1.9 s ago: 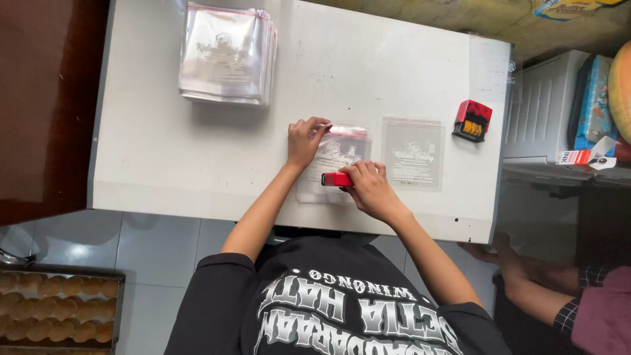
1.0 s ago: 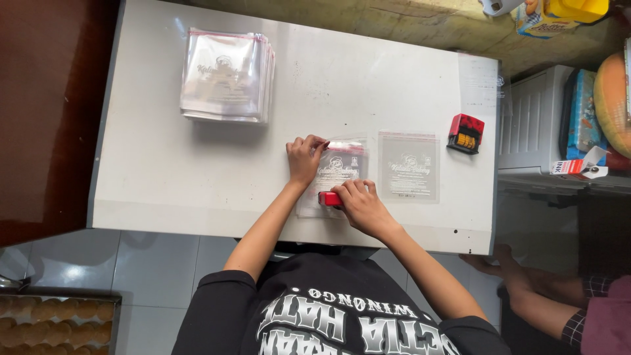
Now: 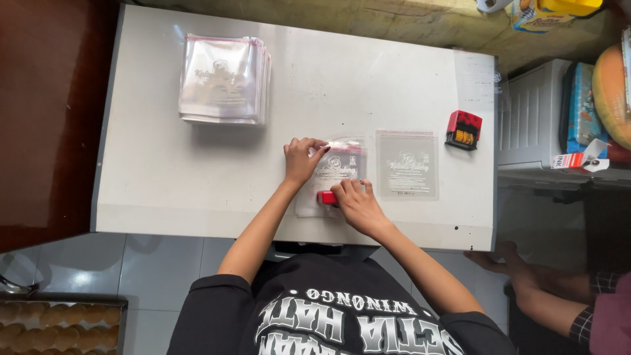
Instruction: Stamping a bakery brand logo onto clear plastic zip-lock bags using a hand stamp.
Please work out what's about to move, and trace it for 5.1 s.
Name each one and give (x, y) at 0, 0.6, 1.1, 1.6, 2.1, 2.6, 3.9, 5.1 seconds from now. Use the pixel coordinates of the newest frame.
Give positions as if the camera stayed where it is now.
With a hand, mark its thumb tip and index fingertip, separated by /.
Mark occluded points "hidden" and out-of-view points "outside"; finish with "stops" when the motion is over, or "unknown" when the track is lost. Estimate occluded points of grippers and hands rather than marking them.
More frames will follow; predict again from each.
red self-inking hand stamp: (331, 198) (406, 176) (436, 177) (450, 178) (405, 185) (375, 178) (332, 189) (363, 168)
clear printed plastic bag: (335, 175) (345, 163) (404, 162) stops
left hand: (328, 149)/(325, 145) (331, 141)/(332, 137) (390, 136)/(392, 133) (408, 144)/(407, 141) (344, 137)/(345, 125) (325, 151)/(321, 148) (330, 161)/(328, 162) (327, 151)/(331, 146)
right hand: (341, 200)/(338, 191) (410, 187)/(419, 168) (438, 188)/(451, 173) (451, 188)/(464, 176) (408, 197)/(416, 182) (379, 188)/(385, 172) (340, 196)/(336, 178) (372, 171)/(364, 153)

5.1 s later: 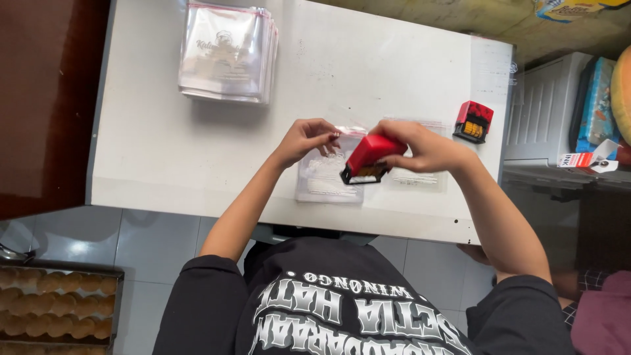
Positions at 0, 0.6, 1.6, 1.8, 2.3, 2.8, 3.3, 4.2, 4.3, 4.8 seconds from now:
red self-inking hand stamp: (372, 158) (351, 166) (341, 174) (340, 174) (341, 175) (421, 162) (478, 187) (434, 184) (421, 180) (380, 169)
clear printed plastic bag: (333, 161) (336, 152) (340, 152) (342, 152) (342, 152) (350, 143) (416, 150) stops
left hand: (334, 137)/(338, 132) (330, 133)/(328, 130) (329, 133)/(326, 131) (329, 133)/(326, 131) (328, 132)/(327, 127) (325, 120)/(328, 116) (391, 127)/(397, 123) (326, 125)/(328, 111) (318, 133)/(321, 119) (322, 138)/(319, 133)
right hand: (382, 161)/(374, 142) (354, 176)/(351, 158) (348, 177)/(347, 164) (351, 177)/(347, 165) (353, 177)/(348, 166) (423, 173)/(436, 154) (475, 196)/(494, 188) (433, 193)/(448, 183) (420, 190)/(433, 179) (381, 178)/(391, 164)

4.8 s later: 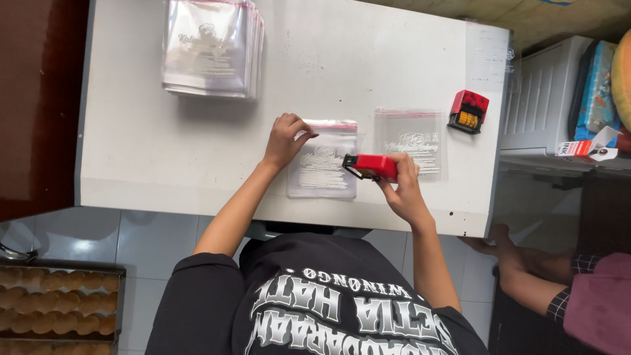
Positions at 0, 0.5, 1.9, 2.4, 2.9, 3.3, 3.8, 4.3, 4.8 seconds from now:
red self-inking hand stamp: (372, 167) (346, 164) (364, 119) (356, 150) (332, 177) (328, 177) stops
left hand: (313, 136)/(310, 132) (317, 134)/(322, 123) (319, 133)/(316, 127) (313, 123)/(314, 117) stops
right hand: (373, 176)/(383, 162) (348, 173)/(350, 154) (368, 125)/(373, 109) (361, 157)/(363, 140) (338, 184)/(335, 167) (336, 184)/(330, 166) (334, 183)/(330, 166) (334, 184)/(332, 168) (338, 181)/(333, 172)

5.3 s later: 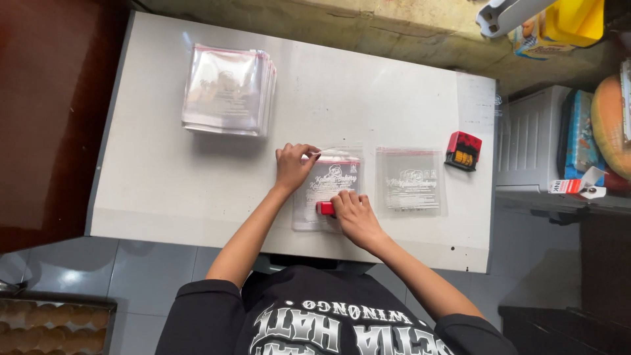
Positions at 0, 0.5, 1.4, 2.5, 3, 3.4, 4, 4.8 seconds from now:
red self-inking hand stamp: (329, 208) (368, 193) (481, 198) (399, 193) (361, 184) (337, 194) (341, 196) (323, 202)
clear printed plastic bag: (330, 185) (330, 185) (415, 172) (405, 176) stops
left hand: (316, 158)/(318, 152) (309, 158)/(313, 145) (389, 148)/(394, 142) (325, 165)/(324, 158) (324, 162)/(321, 159) (324, 160)/(320, 157) (321, 157)/(319, 152) (319, 157)/(318, 152)
right hand: (341, 211)/(336, 202) (376, 203)/(379, 186) (479, 207)/(494, 199) (400, 202)/(409, 190) (364, 194)/(370, 179) (345, 203)/(344, 185) (348, 205)/(347, 187) (330, 210)/(327, 194)

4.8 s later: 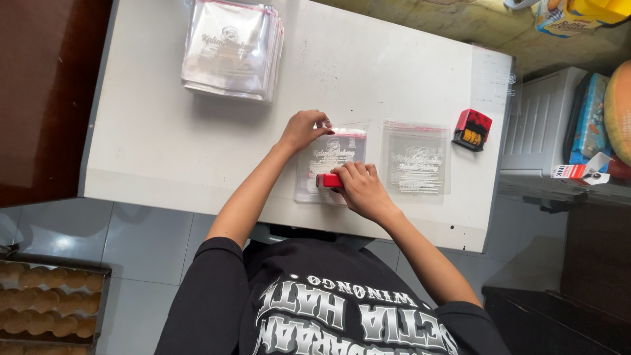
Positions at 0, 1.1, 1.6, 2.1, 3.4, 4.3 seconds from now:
red self-inking hand stamp: (332, 180) (334, 180) (387, 162) (472, 188) (421, 174) (393, 166)
clear printed plastic bag: (333, 161) (337, 157) (339, 152) (406, 151) (417, 159) (417, 159)
left hand: (329, 132)/(328, 127) (323, 131)/(321, 117) (319, 120)/(321, 114) (378, 123)/(378, 119) (310, 141)/(310, 129) (323, 140)/(324, 137)
right hand: (339, 188)/(337, 171) (346, 182)/(343, 176) (393, 174)/(400, 155) (471, 197)/(486, 189) (422, 185)/(434, 176) (397, 176)/(407, 163)

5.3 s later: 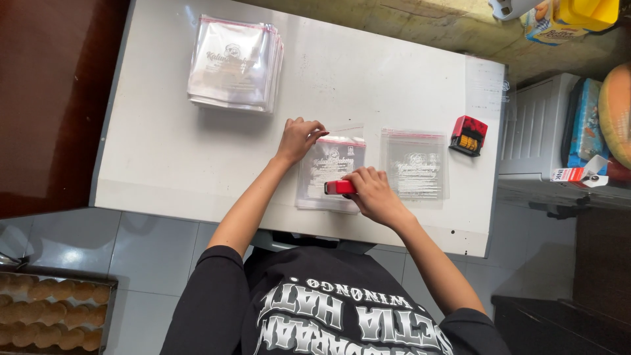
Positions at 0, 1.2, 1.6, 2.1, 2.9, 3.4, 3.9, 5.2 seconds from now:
red self-inking hand stamp: (341, 187) (328, 191) (328, 193) (332, 188) (480, 201) (522, 229) (512, 220) (356, 178)
clear printed plastic bag: (332, 167) (330, 167) (330, 167) (332, 165) (407, 159) (425, 157) (429, 161) (414, 159)
left hand: (325, 133)/(323, 132) (324, 135)/(322, 134) (324, 136)/(322, 135) (327, 140)/(320, 113) (414, 140)/(418, 113) (418, 141)/(430, 127) (407, 154)/(418, 127) (321, 142)/(332, 124)
right hand: (351, 197)/(348, 179) (338, 194)/(334, 184) (342, 196)/(335, 186) (346, 194)/(342, 180) (476, 212)/(494, 205) (516, 237)/(536, 235) (507, 228)/(527, 225) (363, 190)/(366, 173)

